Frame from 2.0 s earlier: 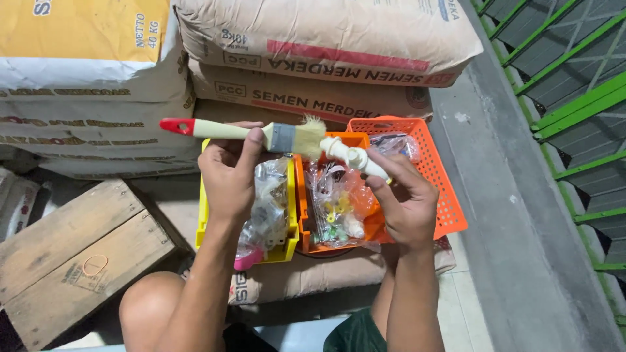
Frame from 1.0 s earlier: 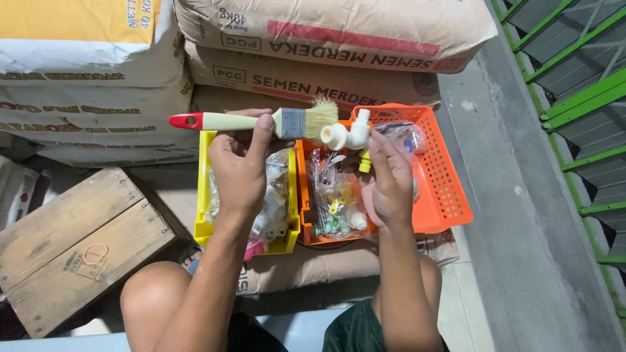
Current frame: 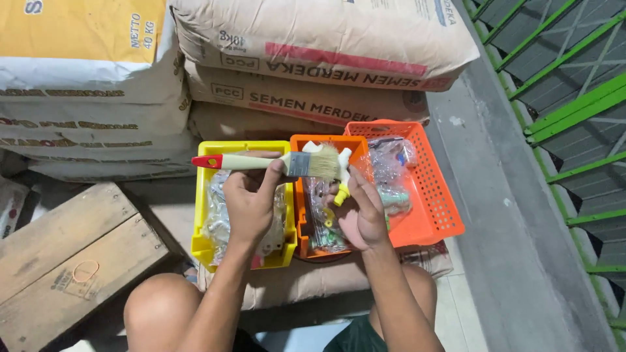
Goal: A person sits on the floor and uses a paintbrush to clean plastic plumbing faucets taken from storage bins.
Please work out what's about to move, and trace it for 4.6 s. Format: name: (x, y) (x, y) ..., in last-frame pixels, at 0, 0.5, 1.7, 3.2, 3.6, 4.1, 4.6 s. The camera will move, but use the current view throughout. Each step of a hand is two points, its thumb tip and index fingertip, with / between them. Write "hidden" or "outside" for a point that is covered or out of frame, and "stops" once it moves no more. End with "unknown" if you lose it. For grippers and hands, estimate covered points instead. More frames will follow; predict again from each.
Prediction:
cream paintbrush with red tip: (266, 163) (276, 165) (350, 179) (268, 164) (256, 161) (264, 163) (272, 165)
white plastic faucet with yellow nozzle: (338, 171) (333, 172) (385, 176) (349, 173) (342, 182) (344, 182) (340, 187)
left hand: (279, 162)/(281, 158) (286, 164)/(290, 155) (355, 183)/(360, 175) (283, 160)/(291, 154) (269, 159)/(275, 152) (278, 163)/(282, 156) (286, 167)/(290, 159)
right hand: (354, 177)/(342, 161) (346, 179)/(337, 160) (401, 193)/(393, 178) (356, 179)/(349, 164) (353, 183)/(342, 170) (353, 186)/(344, 170) (347, 182)/(333, 176)

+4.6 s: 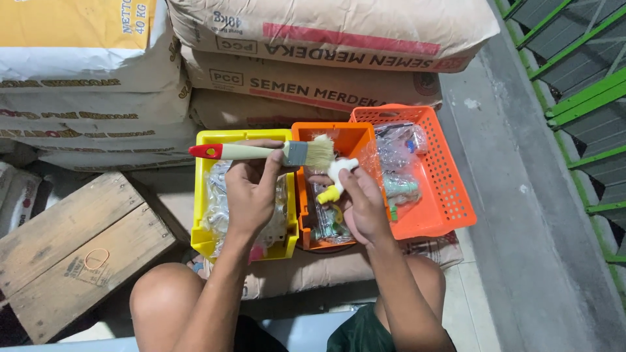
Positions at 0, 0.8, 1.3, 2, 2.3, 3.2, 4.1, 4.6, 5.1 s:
cream paintbrush with red tip: (262, 153) (256, 151) (263, 156) (284, 158) (291, 158) (279, 134) (286, 124) (245, 130) (241, 133)
white plastic faucet with yellow nozzle: (337, 174) (324, 180) (341, 178) (338, 158) (323, 155) (286, 135) (352, 135) (361, 149) (390, 134)
left hand: (277, 153)/(281, 145) (272, 152)/(276, 144) (278, 156)/(282, 148) (290, 153)/(301, 153) (292, 150)/(312, 150) (288, 130)/(302, 125) (282, 115)/(308, 109) (256, 118)/(270, 114) (249, 120)/(264, 121)
right hand: (344, 169)/(331, 162) (337, 170)/(322, 170) (337, 183)/(336, 156) (356, 170)/(355, 151) (347, 183)/(345, 160) (213, 343)/(181, 341) (345, 150)/(363, 114) (381, 156)/(385, 133) (410, 148)/(415, 128)

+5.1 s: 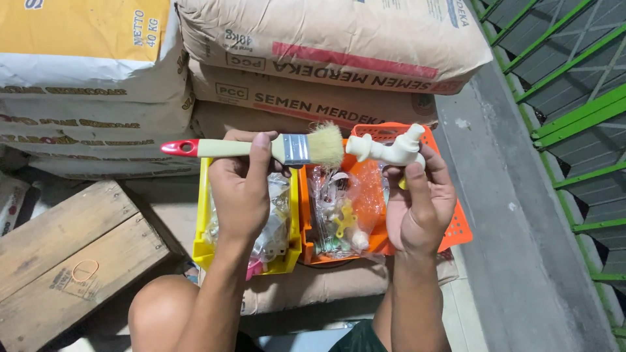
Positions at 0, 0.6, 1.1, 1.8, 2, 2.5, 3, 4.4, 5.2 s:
cream paintbrush with red tip: (253, 149) (259, 151) (259, 150) (256, 145) (256, 150) (241, 150) (246, 156) (223, 151) (242, 154)
white plastic faucet with yellow nozzle: (394, 154) (387, 165) (388, 159) (380, 160) (376, 160) (367, 165) (381, 164) (377, 166) (372, 159)
left hand: (262, 136)/(275, 137) (271, 138)/(281, 139) (273, 140)/(283, 141) (269, 137)/(278, 139) (266, 139)/(277, 141) (257, 139)/(263, 140) (273, 145)/(275, 142) (249, 136)/(251, 133) (255, 140)/(264, 141)
right hand: (413, 168)/(418, 148) (411, 174)/(414, 155) (403, 178)/(411, 163) (396, 170)/(397, 161) (390, 172)/(391, 163) (386, 172)/(391, 162) (397, 176)/(405, 166) (404, 177)/(400, 162) (386, 169)/(393, 159)

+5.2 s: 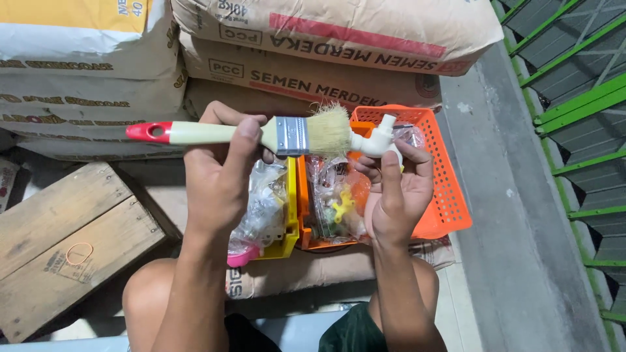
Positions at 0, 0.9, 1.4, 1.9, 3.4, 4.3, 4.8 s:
cream paintbrush with red tip: (240, 135) (257, 143) (259, 141) (278, 140) (254, 134) (265, 141) (261, 137)
white plastic faucet with yellow nozzle: (376, 145) (385, 154) (365, 166) (386, 168) (365, 165) (401, 192) (371, 159)
left hand: (253, 120)/(263, 122) (285, 134)/(281, 134) (282, 132)/(281, 133) (290, 139)/(302, 133) (275, 130)/(285, 125) (291, 141)/(300, 138) (286, 131)/(291, 128)
right hand: (390, 155)/(398, 144) (410, 161)/(418, 152) (391, 162)/(401, 145) (403, 160)/(396, 143) (352, 166)/(357, 146) (428, 173)/(390, 167) (366, 165)/(384, 146)

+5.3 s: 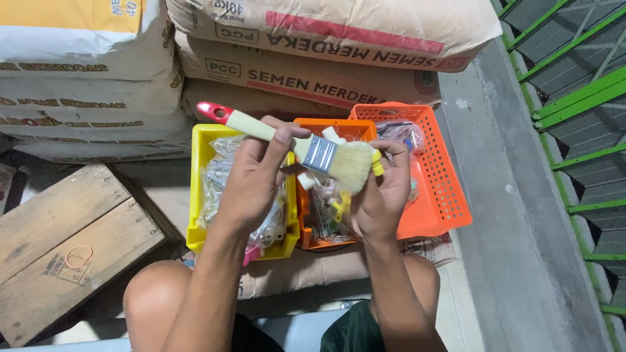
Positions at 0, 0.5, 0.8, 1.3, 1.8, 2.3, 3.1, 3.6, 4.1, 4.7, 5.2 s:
cream paintbrush with red tip: (286, 141) (287, 137) (306, 138) (387, 135) (426, 144) (396, 209) (385, 217) (388, 212) (397, 203) (410, 183) (422, 177)
white plastic faucet with yellow nozzle: (342, 154) (320, 146) (320, 157) (332, 152) (298, 150) (298, 159) (304, 187) (306, 186) (305, 148) (309, 146) (332, 160)
left hand: (286, 128)/(309, 134) (293, 131)/(313, 141) (311, 143)/(308, 146) (337, 151)/(331, 132) (270, 127)/(294, 129) (287, 129)/(309, 145) (309, 144)/(323, 177) (309, 141)/(330, 179) (297, 131)/(299, 143) (314, 135)/(306, 151) (341, 168)/(329, 146)
right hand: (364, 155)/(375, 145) (344, 173)/(323, 138) (308, 175)/(315, 139) (386, 156)/(367, 137) (401, 168)/(394, 157) (347, 206)/(346, 189) (350, 216)/(348, 196) (354, 209)/(349, 188) (358, 195)/(356, 175) (382, 170)/(380, 155) (395, 166)/(396, 150)

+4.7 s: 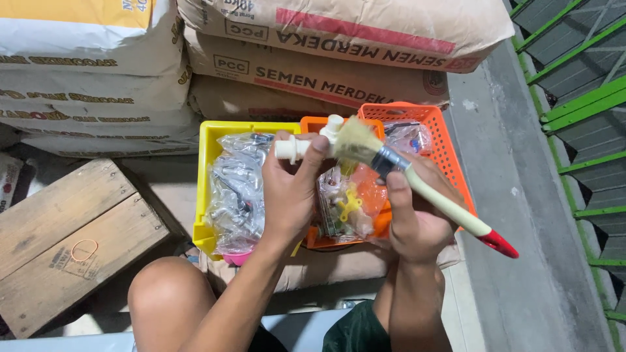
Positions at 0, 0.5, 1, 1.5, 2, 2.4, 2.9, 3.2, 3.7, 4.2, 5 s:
cream paintbrush with red tip: (421, 186) (433, 180) (441, 190) (471, 178) (466, 173) (467, 191) (403, 213) (410, 217) (436, 191) (466, 180) (442, 182)
white plastic faucet with yellow nozzle: (318, 146) (341, 160) (346, 150) (347, 183) (347, 193) (341, 153) (293, 141) (291, 143) (328, 148) (336, 150) (332, 164)
left hand: (323, 135)/(314, 151) (349, 168)/(337, 146) (357, 173)/(357, 143) (338, 155)/(348, 203) (340, 165)/(355, 204) (329, 148)/(355, 182) (308, 140)/(319, 135) (305, 136)/(316, 130) (338, 176)/(339, 166) (330, 173)/(321, 154) (340, 172)/(346, 146)
right hand: (393, 173)/(391, 157) (405, 168)/(406, 152) (414, 176)/(411, 159) (461, 168)/(447, 155) (460, 165)/(454, 133) (451, 177)/(466, 146) (360, 206)/(355, 182) (359, 204)/(361, 182) (400, 174)/(397, 144) (442, 162)/(441, 135) (409, 168)/(400, 146)

